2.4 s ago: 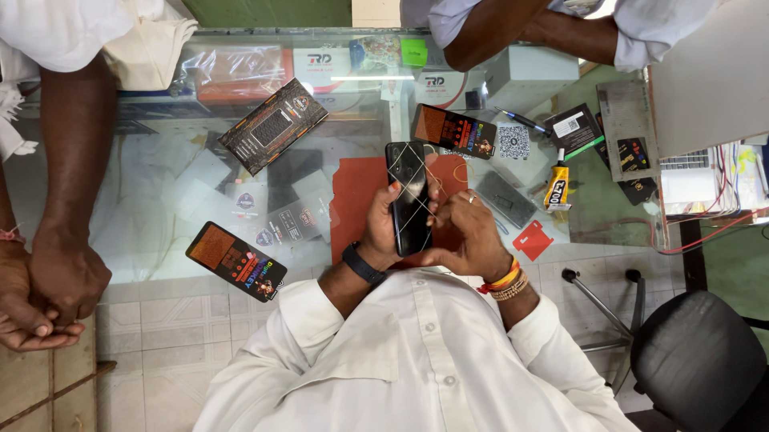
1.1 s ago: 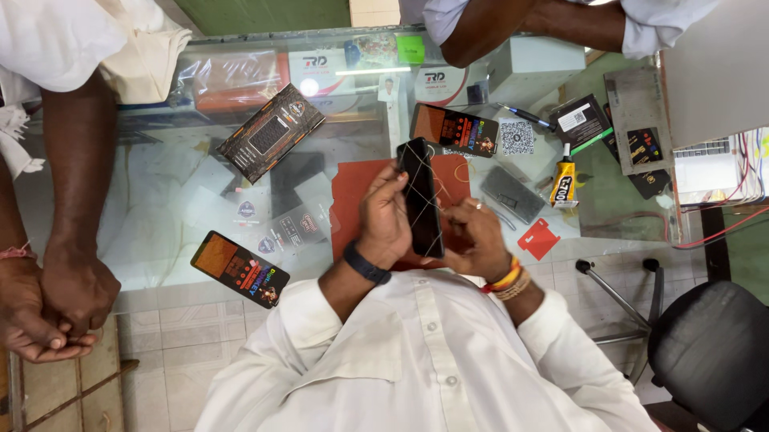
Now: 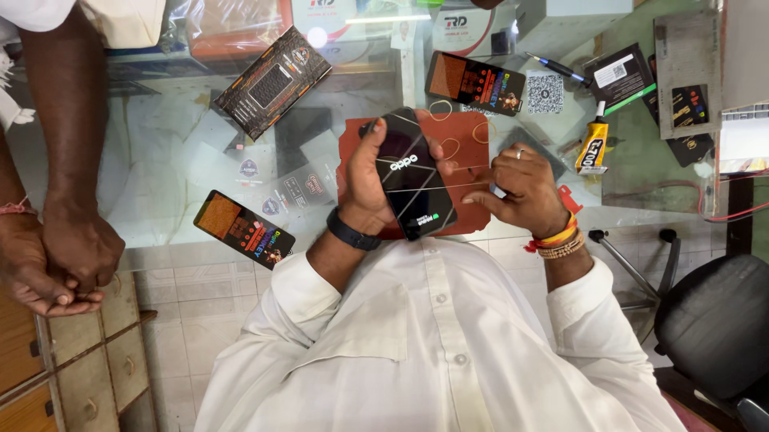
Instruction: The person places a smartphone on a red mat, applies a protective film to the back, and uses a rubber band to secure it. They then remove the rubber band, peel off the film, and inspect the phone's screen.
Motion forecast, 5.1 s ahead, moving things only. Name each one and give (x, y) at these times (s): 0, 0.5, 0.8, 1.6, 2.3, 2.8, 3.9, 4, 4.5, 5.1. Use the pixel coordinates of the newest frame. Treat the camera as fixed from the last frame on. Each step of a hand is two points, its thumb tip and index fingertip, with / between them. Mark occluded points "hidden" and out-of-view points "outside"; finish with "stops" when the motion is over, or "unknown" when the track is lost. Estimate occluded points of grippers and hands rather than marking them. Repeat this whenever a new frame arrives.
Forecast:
black Oppo smartphone: (408, 173) (413, 119) (414, 72) (409, 88) (417, 132) (438, 141) (422, 154) (425, 151) (428, 155) (443, 151)
left hand: (378, 120)/(425, 116) (362, 76)/(406, 50) (365, 41)/(388, 1) (392, 102)/(388, 31) (372, 96)/(429, 62) (420, 141)/(414, 102) (434, 166)/(407, 107) (436, 167)/(409, 109) (419, 140)/(420, 122) (422, 169)/(426, 153)
right hand: (459, 205)/(483, 186) (463, 181)/(447, 158) (489, 151)/(483, 125) (501, 159)/(497, 138) (445, 197)/(482, 143) (454, 176)/(466, 155) (465, 141)/(458, 118) (457, 140)/(447, 121) (456, 137)/(446, 122) (457, 149)/(458, 120)

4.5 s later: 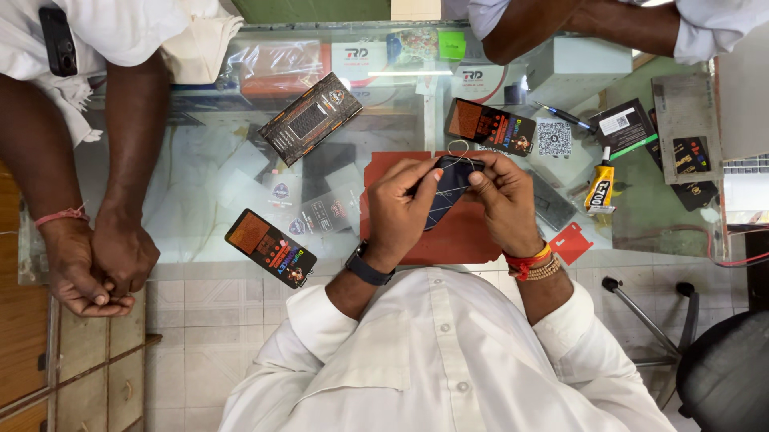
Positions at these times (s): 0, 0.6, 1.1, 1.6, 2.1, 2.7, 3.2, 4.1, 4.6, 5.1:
black Oppo smartphone: (446, 187) (460, 184) (448, 205) (443, 205) (445, 201) (416, 211) (405, 210) (392, 211) stops
small black packet with white label: (622, 127) (622, 127) (622, 127) (622, 127) (622, 127) (622, 127) (624, 121) (533, 185) (467, 201) (468, 188)
left hand: (438, 173)/(439, 157) (440, 199)/(444, 184) (425, 217)/(433, 201) (440, 216)/(434, 202) (426, 213)/(423, 204) (410, 228)/(407, 196) (398, 218)/(392, 179) (474, 189)/(487, 176) (449, 194)/(453, 185) (453, 196)/(434, 168)
right hand: (471, 173)/(462, 159) (473, 185)/(474, 158) (455, 215)/(458, 193) (457, 210)/(451, 194) (460, 213)/(466, 187) (657, 226)/(662, 224) (622, 158)/(619, 137) (557, 207)/(554, 205) (502, 211)/(499, 208) (492, 203)/(500, 199)

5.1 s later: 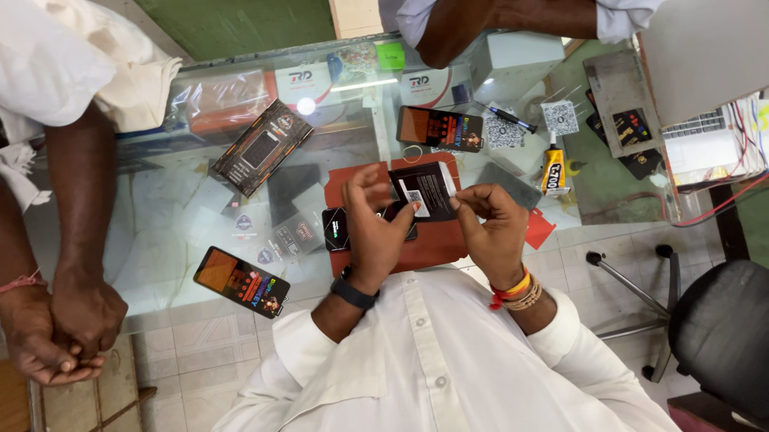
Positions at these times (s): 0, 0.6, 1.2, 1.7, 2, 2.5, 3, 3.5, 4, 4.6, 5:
small black packet with white label: (424, 192) (445, 182) (458, 185) (458, 196) (456, 228) (431, 226) (438, 214) (447, 218) (360, 167) (352, 155) (352, 155)
small red SIM card: hidden hidden hidden hidden hidden hidden hidden hidden (480, 192) (504, 174) (496, 169)
left hand: (414, 202)/(391, 177) (443, 208)/(437, 193) (443, 208)/(440, 210) (463, 226)/(452, 228) (425, 212)/(425, 193) (394, 200)/(431, 205) (422, 209)/(431, 207) (436, 207)/(436, 191) (341, 161)/(336, 154) (322, 216)/(305, 200) (301, 230)/(284, 217)
right hand: (454, 201)/(461, 197) (451, 206)/(456, 193) (461, 210)/(466, 203) (467, 218)/(462, 207) (461, 238)/(447, 233) (450, 238)/(445, 229) (460, 227)/(454, 219) (439, 226)/(433, 219) (485, 193)/(478, 196) (508, 170)/(507, 164) (555, 153)/(563, 144)

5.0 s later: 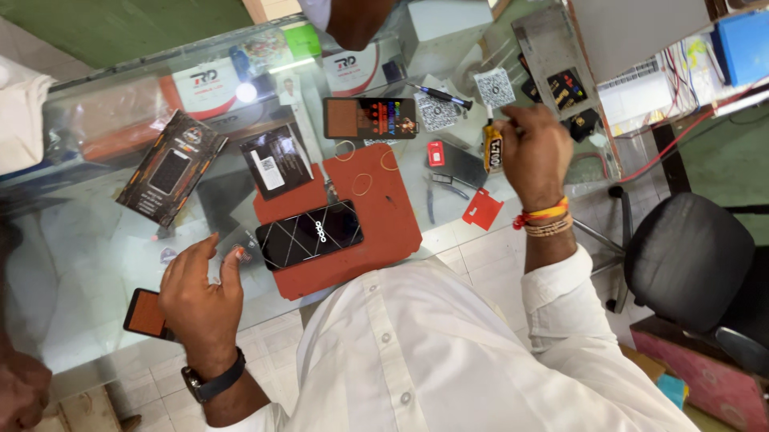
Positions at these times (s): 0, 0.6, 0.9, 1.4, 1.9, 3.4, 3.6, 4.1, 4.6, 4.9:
black Oppo smartphone: (310, 235) (318, 232) (316, 233) (324, 232) (310, 235) (363, 200) (353, 217) (266, 225) (269, 226) (293, 227)
yellow glue tube: (493, 146) (497, 138) (535, 189) hidden hidden hidden hidden hidden hidden hidden
left hand: (239, 249)/(216, 239) (280, 240)/(258, 224) (284, 252)/(263, 237) (293, 235)/(292, 221) (252, 267)/(247, 251) (371, 249)/(343, 192) (317, 190)/(350, 183) (212, 214)/(291, 190) (279, 219)/(288, 203) (302, 225)/(302, 207)
right hand: (495, 125)/(501, 116) (475, 144)/(503, 131) (526, 208)/(526, 193) (446, 215)/(454, 215) (424, 193)/(435, 204) (385, 219)/(375, 216) (380, 219)/(366, 213) (460, 202)/(464, 210) (448, 206)/(452, 204) (448, 159)/(451, 153)

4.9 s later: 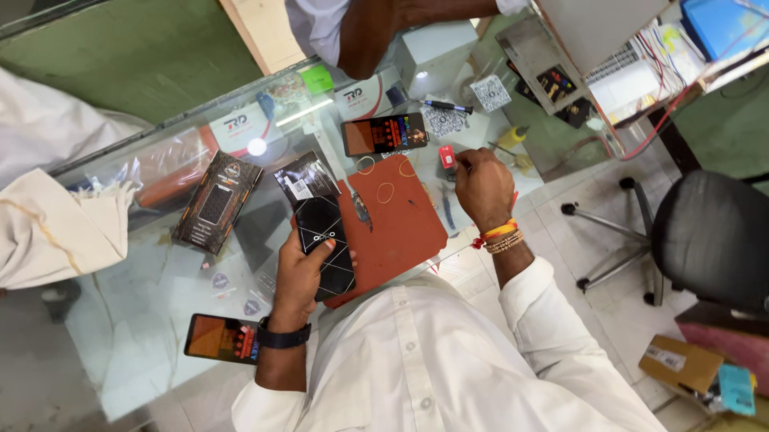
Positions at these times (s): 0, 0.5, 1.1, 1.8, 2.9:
black Oppo smartphone: (324, 246) (335, 250) (337, 247) (334, 248) (319, 264)
left hand: (333, 243)/(330, 227) (341, 245)/(322, 228) (343, 244)/(326, 226) (337, 245)/(317, 226) (323, 258)/(304, 243)
right hand: (458, 165)/(459, 159) (454, 162)/(449, 153) (449, 109)/(450, 106) (409, 162)/(409, 158) (364, 156)/(355, 152)

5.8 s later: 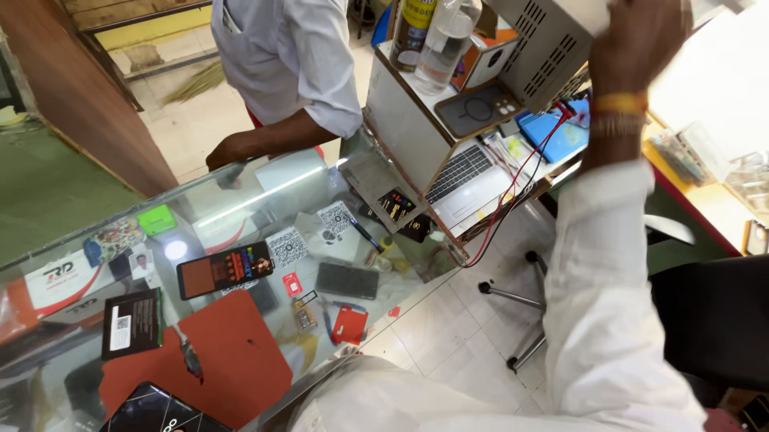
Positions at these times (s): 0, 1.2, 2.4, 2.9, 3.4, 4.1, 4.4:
black Oppo smartphone: (162, 414) (252, 352) (258, 329) (205, 333) (209, 339) (206, 341) (202, 338)
left hand: (171, 396)/(141, 384) (251, 358)/(237, 332) outside (146, 331)/(215, 298) (160, 327)/(225, 307) (162, 324)/(223, 307) (153, 322)/(217, 301)
right hand: (625, 16)/(620, 25) (275, 400)/(266, 320) (256, 367)/(270, 310) (208, 374)/(230, 310) (256, 351)/(265, 320) (260, 350)/(264, 335) (262, 349)/(264, 337)

